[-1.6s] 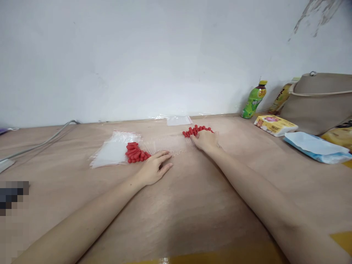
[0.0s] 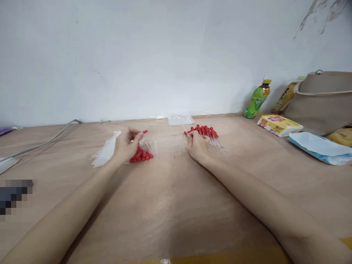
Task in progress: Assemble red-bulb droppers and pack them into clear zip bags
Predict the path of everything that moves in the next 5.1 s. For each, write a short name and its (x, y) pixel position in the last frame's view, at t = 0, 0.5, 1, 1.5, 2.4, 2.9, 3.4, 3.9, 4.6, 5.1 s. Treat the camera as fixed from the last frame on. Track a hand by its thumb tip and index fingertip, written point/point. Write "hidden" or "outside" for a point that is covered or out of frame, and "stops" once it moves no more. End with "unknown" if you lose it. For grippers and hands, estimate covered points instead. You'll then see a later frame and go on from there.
red rubber bulb: (144, 133) (170, 158) (170, 159) (172, 161) (172, 161) (172, 162) (172, 161) (202, 129) hidden hidden
clear glass dropper tube: (186, 133) (189, 151) (183, 158) (184, 161) (183, 160) (183, 161) (182, 161) hidden hidden hidden
left hand: (142, 134)/(141, 133) (173, 160)/(173, 160) (174, 160)/(175, 160) (175, 163)/(177, 163) (175, 163)/(177, 160) (177, 165)/(178, 163) (175, 162)/(177, 159) (173, 165)/(176, 163) (173, 168)/(178, 164) (167, 160)/(168, 158)
right hand: (190, 137)/(188, 136) (193, 154)/(190, 154) (187, 159)/(184, 160) (187, 160)/(185, 162) (187, 160)/(182, 160) (185, 163)/(181, 164) (183, 162)/(184, 164) (199, 130)/(203, 137) (187, 140)/(191, 144) (189, 140)/(192, 141)

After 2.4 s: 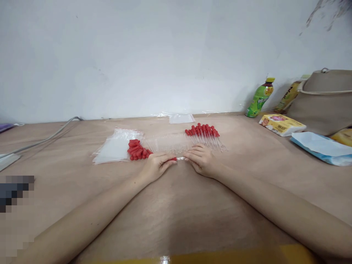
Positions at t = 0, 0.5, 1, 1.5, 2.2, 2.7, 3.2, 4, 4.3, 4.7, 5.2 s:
red rubber bulb: (172, 159) (172, 161) (172, 159) (203, 127) hidden hidden hidden hidden hidden hidden hidden
red rubber bulb: hidden hidden hidden hidden hidden hidden hidden (174, 163) (175, 162) (170, 155) (173, 160)
clear glass dropper tube: hidden hidden hidden hidden hidden (186, 139) (195, 146) (192, 147) (188, 148) (183, 154) (185, 159)
left hand: (176, 162)/(178, 158) (177, 163)/(178, 161) (176, 160)/(177, 157) (173, 163)/(177, 162) (173, 166)/(179, 162) (167, 158)/(168, 156) (151, 153)/(151, 156) (173, 164)/(177, 157) (177, 161)/(178, 160) (173, 157)/(174, 156) (175, 161)/(177, 163)
right hand: (187, 158)/(183, 158) (185, 161)/(181, 162) (184, 161)/(185, 162) (199, 128)/(204, 136) (188, 138)/(192, 143) (190, 138)/(192, 140) (197, 147)/(196, 148) (197, 149)/(194, 149) (194, 150)/(189, 148) (188, 157)/(184, 155) (189, 159)/(183, 159)

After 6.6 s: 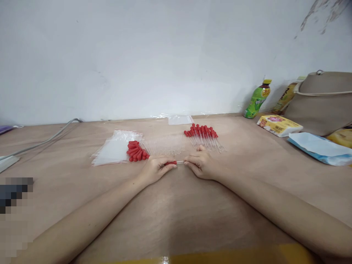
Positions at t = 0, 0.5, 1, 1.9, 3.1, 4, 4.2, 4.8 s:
red rubber bulb: (172, 163) (171, 164) (171, 163) (191, 134) hidden hidden hidden hidden
clear glass dropper tube: (184, 162) (183, 164) (182, 162) (198, 140) hidden hidden hidden hidden
red rubber bulb: hidden hidden hidden hidden hidden (152, 143) (172, 157) (174, 157)
clear glass dropper tube: hidden hidden hidden hidden (183, 139) (190, 142) (189, 147) (187, 151)
left hand: (176, 166)/(177, 163) (177, 167)/(178, 164) (176, 165)/(177, 162) (175, 165)/(178, 156) (176, 167)/(180, 164) (150, 147)/(154, 146) (165, 157)/(171, 154) (175, 159)/(177, 158)
right hand: (187, 162)/(184, 164) (184, 163)/(188, 169) (183, 161)/(182, 163) (199, 142)/(201, 147) (184, 141)/(187, 144) (191, 146)/(189, 141) (193, 150)/(188, 148) (190, 152)/(186, 151)

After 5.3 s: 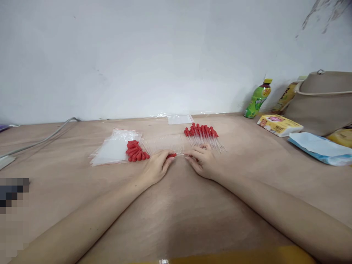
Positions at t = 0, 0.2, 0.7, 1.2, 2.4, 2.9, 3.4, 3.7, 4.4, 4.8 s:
red rubber bulb: (172, 155) (172, 156) (174, 161) (171, 157) (173, 162) (185, 137) (192, 131) hidden hidden hidden
clear glass dropper tube: (184, 155) (184, 156) (185, 160) (184, 157) (184, 161) (194, 144) hidden hidden hidden hidden
clear glass dropper tube: hidden hidden hidden hidden hidden hidden hidden hidden (183, 138) (191, 146)
left hand: (173, 158)/(175, 156) (174, 158)/(177, 156) (176, 162)/(178, 162) (174, 160)/(176, 156) (176, 165)/(179, 161) (173, 163)/(177, 154) (175, 166)/(177, 167) (175, 166)/(178, 167) (174, 166)/(177, 166) (153, 157)/(153, 155)
right hand: (188, 157)/(184, 156) (187, 159)/(184, 157) (188, 160)/(186, 161) (189, 158)/(185, 157) (185, 160)/(186, 164) (196, 146)/(197, 149) (191, 133)/(194, 140) (187, 136)/(191, 140) (184, 139)/(187, 141) (193, 149)/(190, 147)

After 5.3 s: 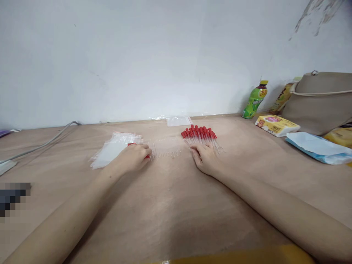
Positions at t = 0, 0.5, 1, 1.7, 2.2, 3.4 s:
red rubber bulb: (147, 156) (173, 166) (171, 159) (171, 160) (173, 164) (191, 134)
clear glass dropper tube: (191, 147) (192, 147) (186, 154) (183, 160) (184, 164) (197, 142)
left hand: (148, 157)/(147, 161) (169, 173)/(175, 169) (174, 162)/(176, 161) (173, 162)/(176, 160) (176, 166)/(178, 164) (174, 167)/(177, 166)
right hand: (194, 151)/(191, 150) (196, 150)/(190, 147) (190, 157)/(186, 155) (187, 162)/(181, 161) (186, 162)/(181, 163) (195, 142)/(196, 146)

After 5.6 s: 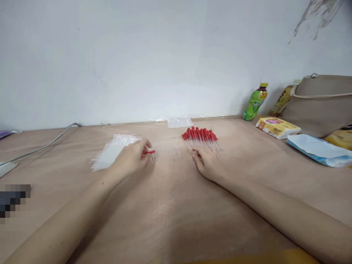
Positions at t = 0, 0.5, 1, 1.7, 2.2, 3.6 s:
red rubber bulb: (150, 153) (173, 169) (172, 165) (173, 168) (172, 168) (191, 133)
clear glass dropper tube: (192, 151) (186, 162) (185, 165) (186, 165) (186, 168) (195, 143)
left hand: (149, 156)/(151, 152) (174, 169)/(177, 169) (173, 165)/(176, 166) (178, 171)/(178, 168) (176, 171)/(177, 169) (178, 175)/(182, 167)
right hand: (195, 156)/(192, 153) (190, 163)/(188, 163) (189, 166)/(185, 166) (190, 167)/(186, 166) (190, 168)/(186, 169) (195, 139)/(197, 144)

